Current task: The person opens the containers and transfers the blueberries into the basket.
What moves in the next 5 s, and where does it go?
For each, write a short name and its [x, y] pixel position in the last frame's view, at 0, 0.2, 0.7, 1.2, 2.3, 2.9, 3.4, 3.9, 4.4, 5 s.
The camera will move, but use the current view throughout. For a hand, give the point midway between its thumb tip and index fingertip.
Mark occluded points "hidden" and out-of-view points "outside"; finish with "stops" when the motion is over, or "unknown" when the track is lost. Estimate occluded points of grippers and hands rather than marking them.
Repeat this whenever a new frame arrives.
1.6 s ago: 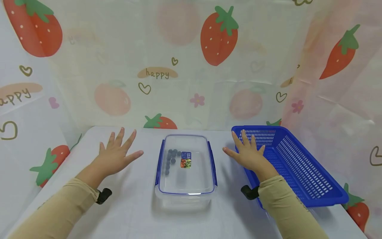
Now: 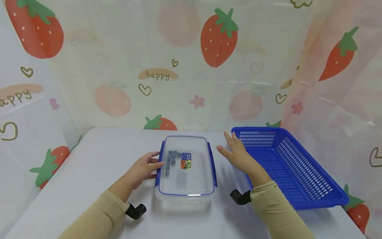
left hand: [163, 155] [163, 154] [162, 155] [163, 156] [162, 156] [159, 157] [159, 164] [158, 157] [165, 157] [165, 158]
right hand: [217, 138] [213, 140] [208, 149] [207, 155] stops

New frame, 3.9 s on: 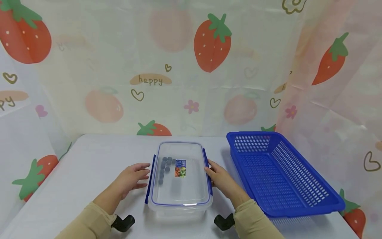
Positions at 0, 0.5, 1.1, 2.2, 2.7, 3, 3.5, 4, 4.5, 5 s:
left hand: [151, 164] [158, 164] stops
right hand: [202, 160] [202, 160] [203, 159] [206, 170] [203, 165] [202, 165] stops

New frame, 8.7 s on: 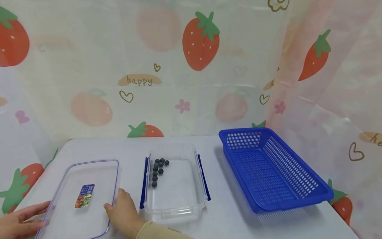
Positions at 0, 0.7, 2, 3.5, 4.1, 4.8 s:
left hand: [60, 205] [65, 204] [54, 176] [151, 168] [153, 172] [154, 174]
right hand: [115, 191] [119, 194] [106, 175] [178, 145] [168, 146] [168, 159]

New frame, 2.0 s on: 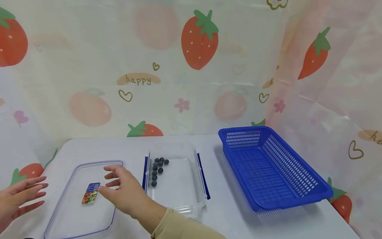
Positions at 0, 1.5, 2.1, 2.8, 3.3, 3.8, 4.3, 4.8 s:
clear container with blue latches: [175, 183] [175, 183] [177, 185] [177, 187] [177, 188] stops
blueberry: [167, 161] [167, 161] [167, 161] [167, 161] [169, 168] [169, 169] [167, 167] [172, 154]
left hand: [54, 176] [150, 167] [153, 171] [153, 173] stops
right hand: [105, 174] [177, 144] [167, 145] [168, 158] [170, 166] [170, 169] [168, 166] [173, 152]

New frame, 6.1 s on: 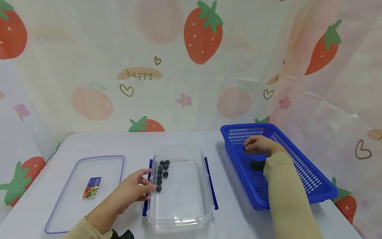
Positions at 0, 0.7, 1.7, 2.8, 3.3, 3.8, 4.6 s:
right hand: [240, 146] [240, 148] [206, 129] [163, 162] [165, 166] [166, 171] [165, 175]

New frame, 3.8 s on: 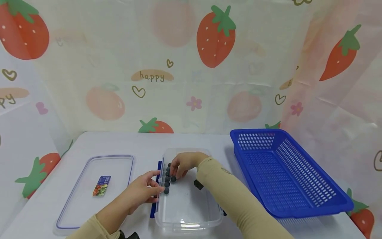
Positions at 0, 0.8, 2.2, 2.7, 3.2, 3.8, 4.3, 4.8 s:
blueberry: [173, 179] [173, 182] [220, 137] [248, 141] [250, 151] [253, 152] stops
right hand: [174, 173] [173, 177] [217, 138] [242, 141] [245, 151] [244, 152] [240, 136] [207, 131]

